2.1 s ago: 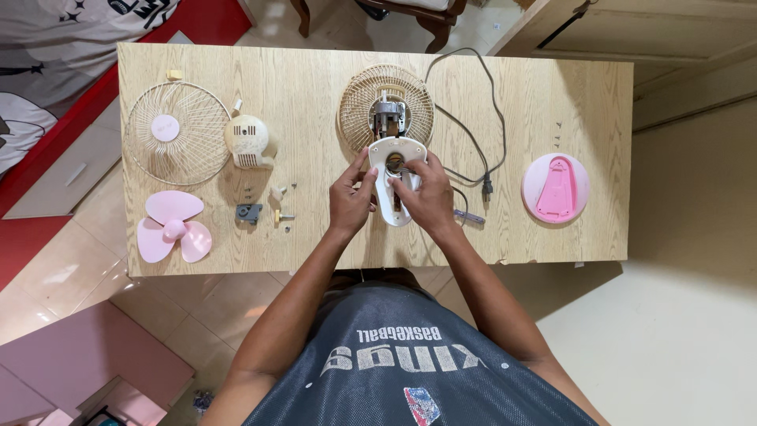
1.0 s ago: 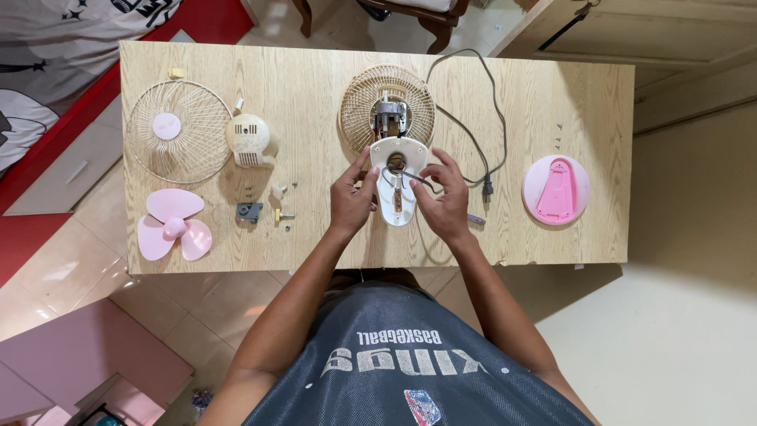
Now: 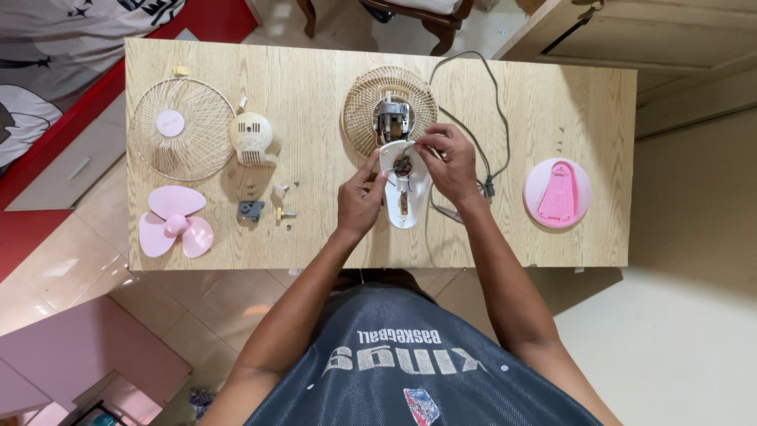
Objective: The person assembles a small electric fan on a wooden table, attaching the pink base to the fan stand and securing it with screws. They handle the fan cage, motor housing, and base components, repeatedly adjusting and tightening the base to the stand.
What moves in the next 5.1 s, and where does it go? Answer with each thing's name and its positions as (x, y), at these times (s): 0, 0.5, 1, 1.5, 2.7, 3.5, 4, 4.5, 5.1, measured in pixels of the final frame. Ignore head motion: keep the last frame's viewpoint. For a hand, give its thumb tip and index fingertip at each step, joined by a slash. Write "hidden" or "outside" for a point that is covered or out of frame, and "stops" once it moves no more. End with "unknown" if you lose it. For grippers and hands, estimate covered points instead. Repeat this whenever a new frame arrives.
right hand: (416, 148)/(417, 139) (414, 138)/(413, 135) (410, 135)/(413, 133) (402, 141)/(407, 132) (407, 177)/(412, 178) (402, 176)/(400, 169) stops

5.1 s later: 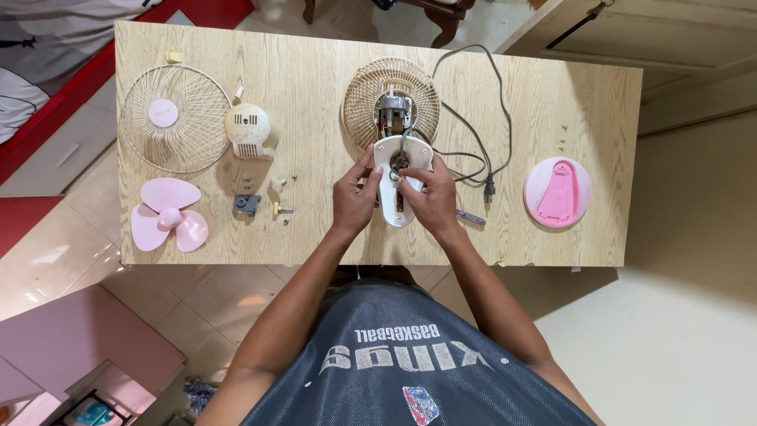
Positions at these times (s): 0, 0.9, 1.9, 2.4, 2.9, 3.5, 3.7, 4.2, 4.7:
fan body with rear cage, stand and cord: (395, 136) (395, 145) (415, 136) stops
left hand: (381, 170)/(372, 144) (377, 211)/(374, 193) (369, 221)/(363, 214) (415, 248)/(415, 233) (514, 233)/(506, 206) (557, 202)/(531, 177) (558, 197)/(530, 173) (550, 192)/(529, 173) (551, 199)/(542, 180)
right hand: (402, 181)/(402, 168) (419, 212)/(423, 195) (420, 223)/(425, 207) (452, 227)/(461, 212) (546, 230)/(557, 216) (593, 209)/(607, 203) (588, 200)/(604, 196) (586, 198)/(594, 195) (601, 208)/(608, 206)

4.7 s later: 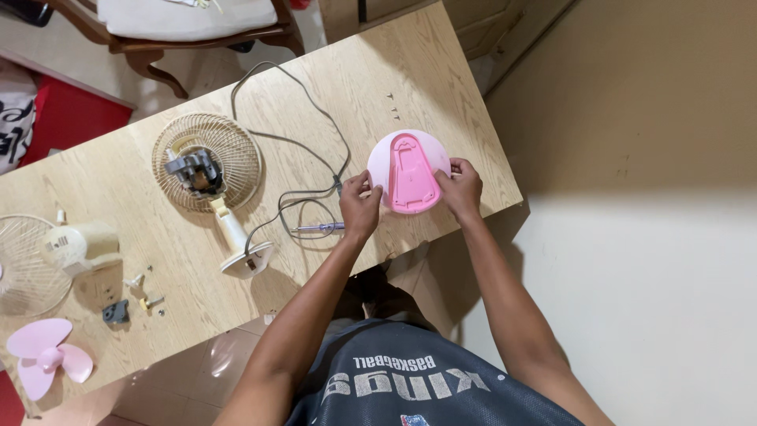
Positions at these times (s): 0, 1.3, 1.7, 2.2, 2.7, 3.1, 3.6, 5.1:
round pink fan base: (409, 172) (268, 287) (270, 291) (269, 270) (268, 253) (268, 241) stops
left hand: (380, 187)/(367, 172) (204, 345)/(195, 327) (195, 342)/(188, 317) (205, 302)/(201, 295) (210, 280)/(209, 274) (214, 268)/(211, 260) (226, 268)/(216, 257) (241, 267)/(231, 251)
right hand: (436, 171)/(448, 163) (300, 292)/(297, 269) (297, 303)/(294, 280) (289, 273)/(294, 264) (279, 258)/(288, 244) (277, 242)/(286, 231) (275, 237)/(280, 223) (268, 247)/(266, 230)

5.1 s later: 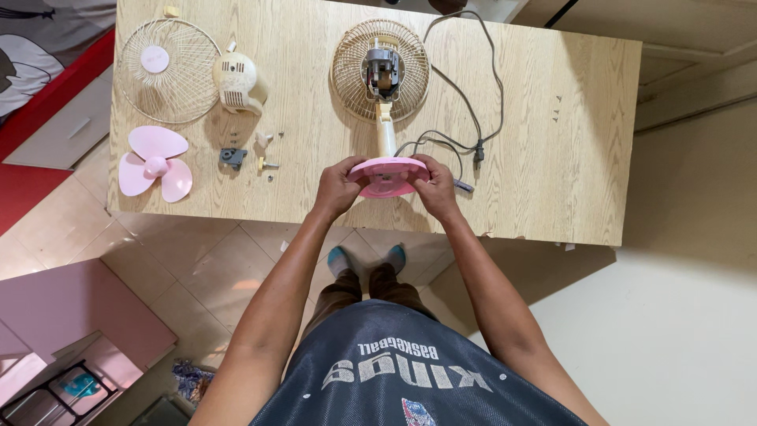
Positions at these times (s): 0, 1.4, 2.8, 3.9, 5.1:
left hand: (370, 180)/(367, 162) (366, 182)/(364, 160) (361, 178)/(358, 157) (365, 177)/(356, 151) (361, 202)/(348, 183)
right hand: (404, 175)/(408, 159) (406, 176)/(405, 163) (395, 174)/(401, 155) (405, 176)/(418, 154) (414, 190)/(429, 167)

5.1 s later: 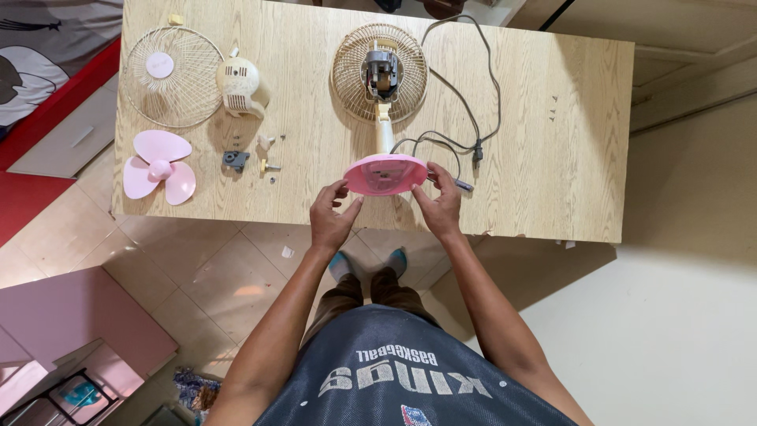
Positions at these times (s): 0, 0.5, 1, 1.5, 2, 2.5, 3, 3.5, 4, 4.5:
small dark screw: (551, 118) (551, 118) (551, 118) (551, 118) (551, 118) (551, 118) (551, 118) (555, 127) (560, 132) (566, 144)
left hand: (361, 198)/(348, 179) (363, 204)/(354, 191) (378, 225)/(371, 208) (402, 231)/(399, 212) (483, 222)/(484, 204) (551, 163)/(549, 151) (553, 131)/(551, 124) (559, 125)/(557, 125) (566, 128)/(564, 127) (574, 141)/(572, 142)
right hand: (413, 186)/(428, 162) (412, 190)/(427, 167) (422, 203)/(436, 183) (443, 212)/(456, 197) (517, 205)/(526, 196) (573, 165)/(575, 159) (568, 136)/(569, 132) (564, 127)/(564, 125) (569, 131)/(567, 130) (577, 147)/(573, 143)

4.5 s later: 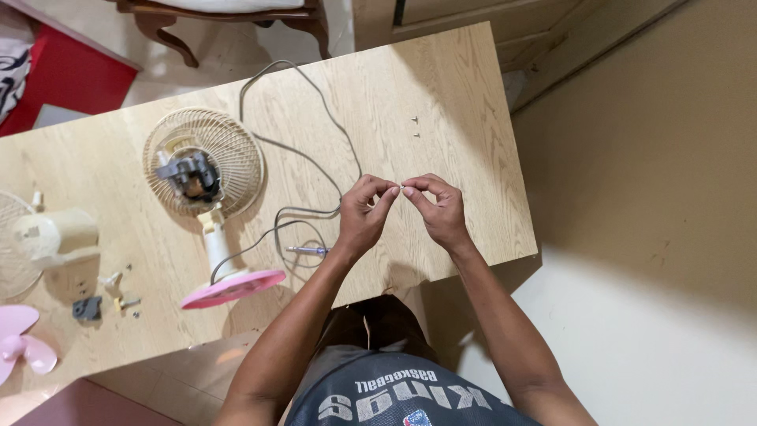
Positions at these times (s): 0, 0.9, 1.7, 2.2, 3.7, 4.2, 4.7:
fan body with rear cage, stand and cord: (208, 208) (208, 208) (208, 208) (208, 208) (206, 204) (191, 186) (191, 188)
round pink fan base: (233, 289) (233, 289) (233, 289) (233, 289) (224, 274) (206, 256) (205, 257)
small dark screw: (400, 186) (284, 295) (211, 332) (198, 331) (208, 303) (194, 284) (168, 250)
left hand: (396, 189)/(396, 189) (271, 311)/(275, 303) (192, 351)/(196, 343) (174, 353)/(177, 341) (205, 280)/(211, 271) (181, 258)/(191, 251) (181, 258)/(193, 252)
right hand: (406, 190)/(403, 186) (285, 307)/(284, 299) (208, 345)/(208, 339) (194, 341)/(193, 334) (202, 317)/(202, 308) (186, 298)/(188, 289) (155, 256)/(156, 250)

